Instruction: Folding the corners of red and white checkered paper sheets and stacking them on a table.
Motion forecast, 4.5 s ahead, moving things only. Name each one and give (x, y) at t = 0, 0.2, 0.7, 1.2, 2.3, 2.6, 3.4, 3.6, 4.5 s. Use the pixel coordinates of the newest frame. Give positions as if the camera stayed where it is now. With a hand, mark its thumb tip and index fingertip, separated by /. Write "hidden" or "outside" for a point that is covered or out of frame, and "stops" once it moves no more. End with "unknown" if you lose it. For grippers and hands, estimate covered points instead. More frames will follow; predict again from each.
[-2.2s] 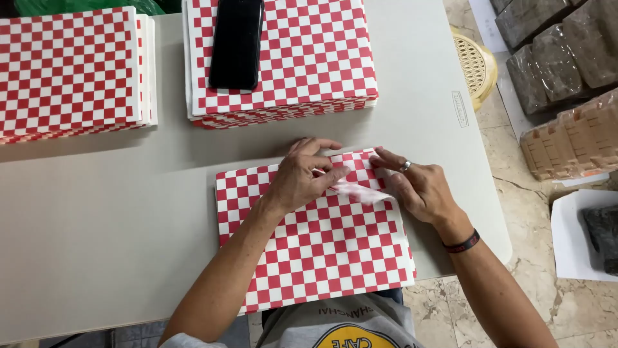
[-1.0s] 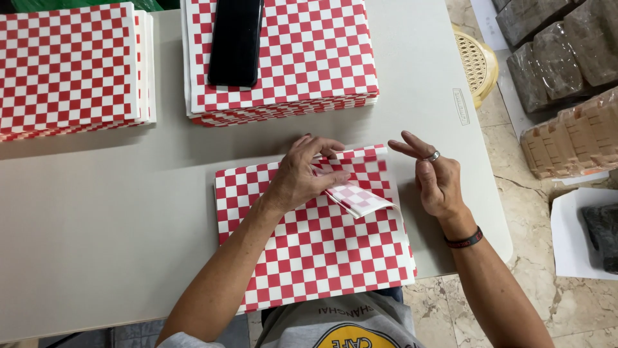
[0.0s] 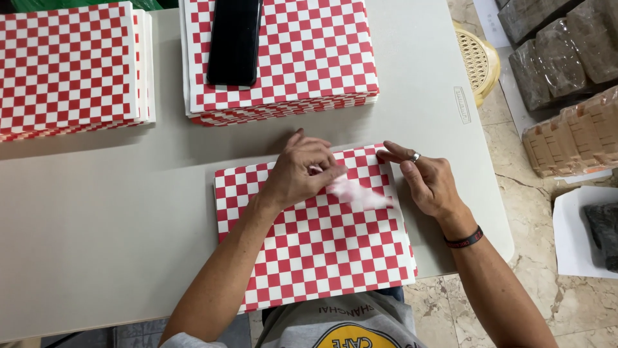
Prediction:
left hand: (343, 170)/(329, 179) (344, 177)/(331, 176) (344, 177)/(335, 173) (338, 157)/(335, 181) (345, 176)/(345, 158) (335, 159)/(335, 180) (345, 175)/(339, 167) (343, 173)/(339, 169) (329, 174)/(335, 174)
right hand: (407, 164)/(387, 143) (398, 164)/(377, 143) (411, 180)/(391, 140) (438, 154)/(402, 169) (409, 169)/(393, 138) (407, 168)/(388, 141) (415, 172)/(399, 138) (410, 174)/(389, 148) (410, 165)/(387, 142)

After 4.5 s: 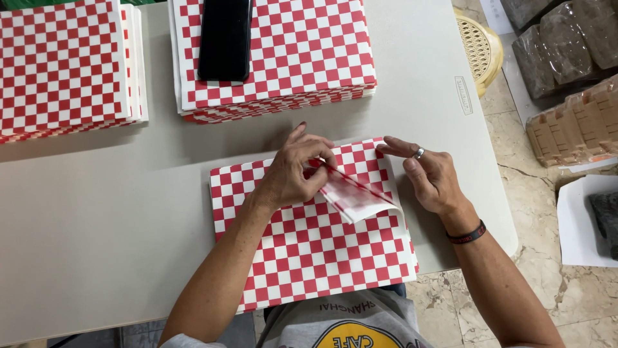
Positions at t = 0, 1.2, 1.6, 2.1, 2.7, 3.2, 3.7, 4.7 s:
left hand: (326, 171)/(332, 171) (340, 173)/(329, 173) (343, 164)/(329, 180) (345, 164)/(335, 164) (342, 166)/(333, 164) (337, 155)/(330, 177) (343, 171)/(336, 164) (338, 157)/(328, 178)
right hand: (410, 160)/(385, 136) (427, 174)/(400, 131) (397, 169)/(377, 139) (414, 167)/(390, 136) (405, 172)/(380, 140) (407, 163)/(383, 139) (414, 169)/(391, 136) (408, 166)/(387, 137)

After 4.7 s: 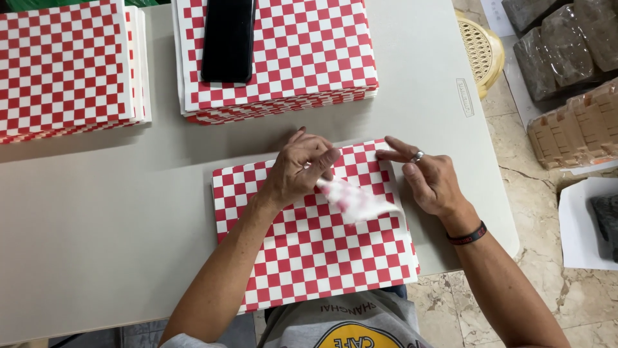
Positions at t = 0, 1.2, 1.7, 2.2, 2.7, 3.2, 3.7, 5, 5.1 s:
left hand: (340, 158)/(329, 179) (343, 172)/(341, 171) (342, 167)/(329, 174) (344, 179)/(342, 149) (344, 183)/(333, 177) (343, 184)/(339, 174) (342, 185)/(341, 178) (344, 172)/(338, 189) (342, 175)/(332, 177)
right hand: (410, 167)/(389, 138) (405, 166)/(385, 140) (396, 171)/(378, 144) (411, 169)/(391, 136) (405, 166)/(385, 140) (401, 169)/(383, 143) (400, 170)/(383, 144) (411, 173)/(390, 141) (407, 172)/(388, 142)

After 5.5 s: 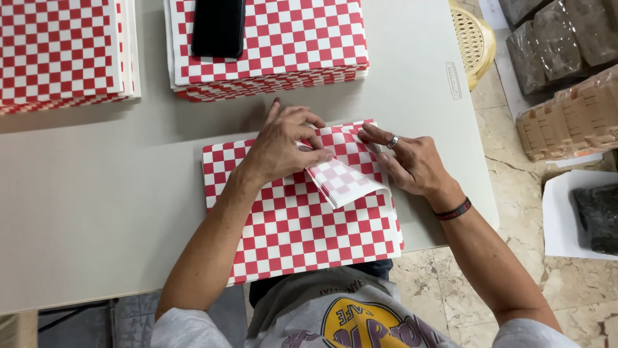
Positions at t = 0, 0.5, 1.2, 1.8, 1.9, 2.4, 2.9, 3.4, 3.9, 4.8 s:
left hand: (329, 155)/(321, 151) (331, 154)/(316, 161) (329, 156)/(331, 126) (335, 158)/(323, 154) (334, 158)/(323, 153) (335, 153)/(330, 140) (331, 156)/(321, 153) (331, 143)/(319, 157) (333, 151)/(323, 150) (334, 149)/(319, 149)
right hand: (381, 155)/(364, 125) (394, 149)/(377, 118) (401, 152)/(388, 108) (387, 151)/(373, 118) (384, 154)/(370, 120) (399, 144)/(382, 111) (381, 152)/(365, 123) (392, 142)/(374, 116) (382, 155)/(363, 127) (386, 153)/(366, 122)

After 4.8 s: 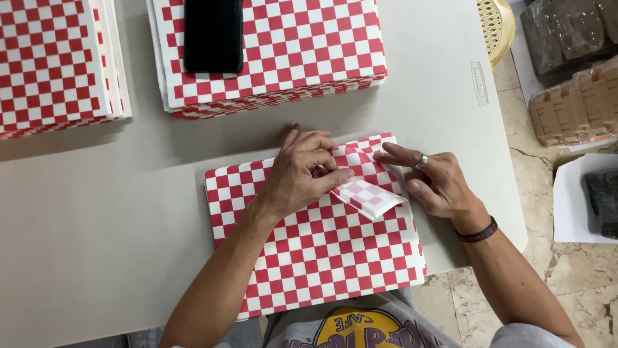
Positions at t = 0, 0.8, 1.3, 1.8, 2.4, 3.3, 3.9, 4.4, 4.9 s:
left hand: (351, 177)/(335, 175) (353, 174)/(339, 172) (351, 179)/(338, 176) (349, 171)/(333, 174) (352, 175)/(333, 174) (345, 174)/(342, 169) (340, 172)/(337, 179) (346, 177)/(331, 177) (347, 163)/(332, 181)
right hand: (411, 182)/(387, 145) (423, 177)/(402, 137) (436, 164)/(410, 128) (409, 179)/(385, 144) (413, 167)/(392, 134) (435, 163)/(416, 126) (425, 167)/(401, 133) (406, 174)/(385, 144) (418, 168)/(393, 136)

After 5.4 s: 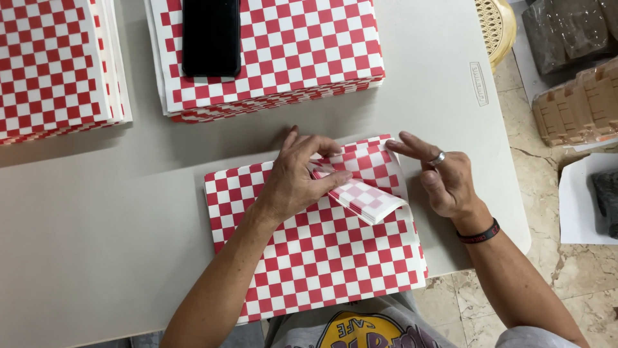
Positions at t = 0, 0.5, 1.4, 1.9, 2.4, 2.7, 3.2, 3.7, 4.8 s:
bunch of red and white checkered paper sheets: (315, 231) (316, 230) (335, 236) (389, 237) (347, 275) (308, 232) (307, 234) (300, 238) (292, 242)
left hand: (350, 179)/(340, 153) (352, 173)/(334, 177) (264, 211)/(270, 166) unknown
right hand: (427, 175)/(402, 133) (407, 179)/(383, 143) (413, 191)/(406, 183) (405, 202)/(394, 206) (483, 295)/(461, 266) (449, 249)/(449, 235) (379, 210)/(377, 217) (366, 209)/(379, 233) (425, 169)/(402, 134)

